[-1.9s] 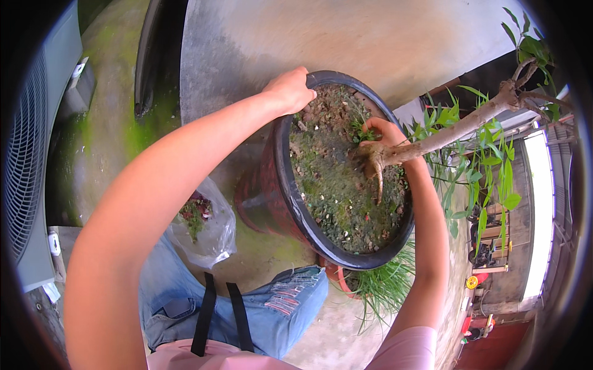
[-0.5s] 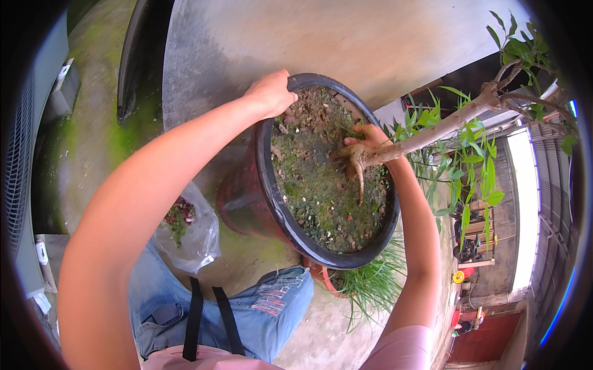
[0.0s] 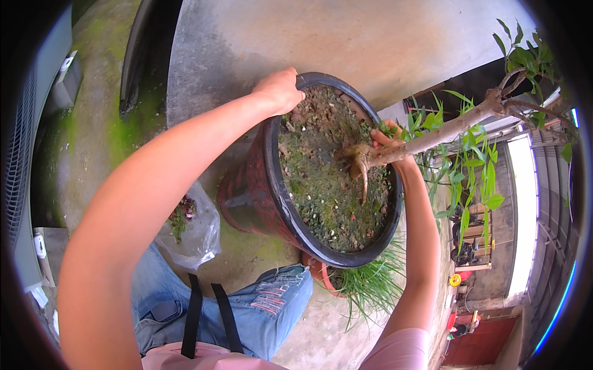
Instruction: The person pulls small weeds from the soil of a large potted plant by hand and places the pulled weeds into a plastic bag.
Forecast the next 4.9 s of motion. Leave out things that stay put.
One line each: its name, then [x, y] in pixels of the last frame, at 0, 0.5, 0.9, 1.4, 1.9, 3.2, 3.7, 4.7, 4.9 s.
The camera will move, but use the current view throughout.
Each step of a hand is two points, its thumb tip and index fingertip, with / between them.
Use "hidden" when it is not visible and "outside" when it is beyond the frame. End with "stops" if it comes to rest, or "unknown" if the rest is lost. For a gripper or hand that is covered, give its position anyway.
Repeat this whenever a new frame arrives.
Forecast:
clump of small green weeds: [385, 129] [447, 208] hidden hidden hidden hidden hidden hidden hidden
left hand: [296, 93]/[293, 83] [306, 95]/[293, 84] [309, 100]/[304, 91] [299, 100]/[294, 87] [295, 100]/[289, 87] [306, 98]/[304, 89] [295, 95]/[296, 83] [283, 90]/[272, 78] [280, 88]/[270, 76]
right hand: [373, 129]/[376, 129] [443, 206]/[444, 196] [187, 239]/[189, 220] [186, 257]/[180, 232] [392, 146]/[382, 147] [215, 256]/[214, 237] [418, 223]/[415, 218] [344, 130]/[345, 125] [343, 126]/[344, 123]

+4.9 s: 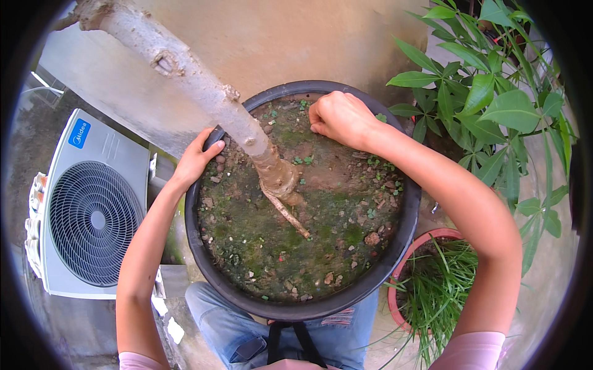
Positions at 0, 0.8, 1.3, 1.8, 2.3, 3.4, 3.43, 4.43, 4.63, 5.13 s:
bunch of clover-like weeds: [381, 117] [381, 117] [381, 117] [381, 117] [381, 117] [381, 117] [381, 117] [351, 109] [352, 106] [362, 105]
right hand: [318, 129]/[320, 123] [355, 114]/[356, 112] [321, 158]/[313, 151] [309, 146]/[307, 140] [301, 154]/[297, 149] [360, 141]/[369, 138] [366, 136]/[372, 133] [350, 111]/[350, 106] [353, 101]/[352, 98] [364, 111]/[360, 110]

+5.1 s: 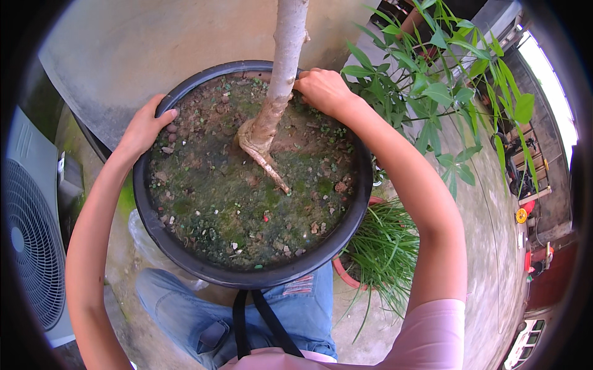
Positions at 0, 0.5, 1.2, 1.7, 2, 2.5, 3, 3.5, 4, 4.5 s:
bunch of clover-like weeds: [298, 90] [309, 86] [318, 104] [343, 89] [339, 105] [340, 92] [337, 120] [351, 125] [354, 124] [375, 202]
left hand: [175, 111]/[173, 107] [176, 110]/[173, 107] [176, 111]/[175, 105] [177, 110]/[175, 103] [177, 110]/[175, 102] [177, 111]/[175, 105] [178, 110]/[175, 104] [177, 110]/[174, 108] [177, 112]/[175, 106] [135, 133]/[139, 130]
right hand: [306, 93]/[301, 92] [312, 87]/[314, 84] [319, 112]/[314, 103] [339, 100]/[340, 92] [341, 115]/[338, 113] [337, 106]/[340, 99] [339, 124]/[337, 116] [355, 129]/[352, 127] [353, 131]/[351, 130] [274, 202]/[290, 213]

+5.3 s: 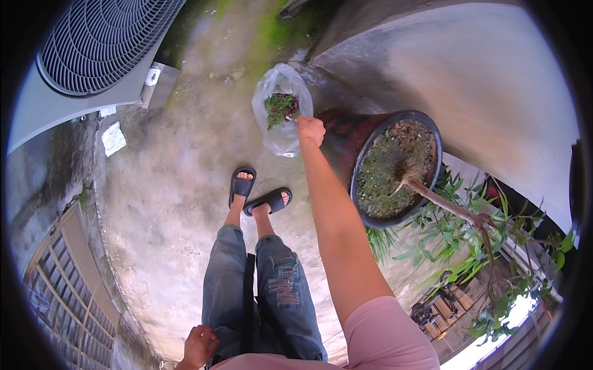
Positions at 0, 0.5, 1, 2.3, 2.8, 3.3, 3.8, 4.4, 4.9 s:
left hand: [217, 341]/[213, 337] [220, 264]/[218, 251] [241, 260]/[242, 252] stops
right hand: [300, 119]/[303, 122] [349, 230]/[349, 220] [417, 211]/[421, 203] [417, 207]/[418, 204] [420, 199]/[422, 197] [424, 191]/[428, 189] [422, 200]/[424, 197] [425, 198]/[426, 196] [418, 194]/[419, 191]

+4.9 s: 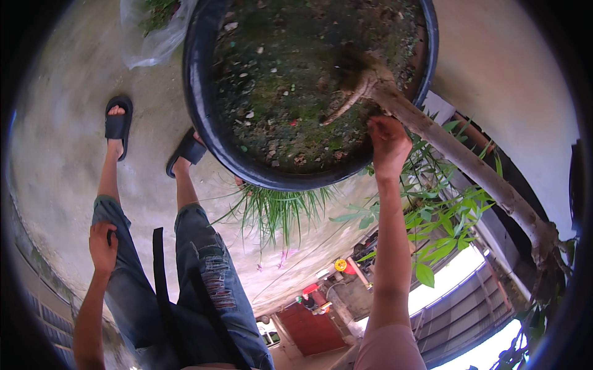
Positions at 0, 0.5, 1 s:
right hand: [373, 121]/[376, 115] [395, 108]/[402, 105] [401, 118]/[409, 108]

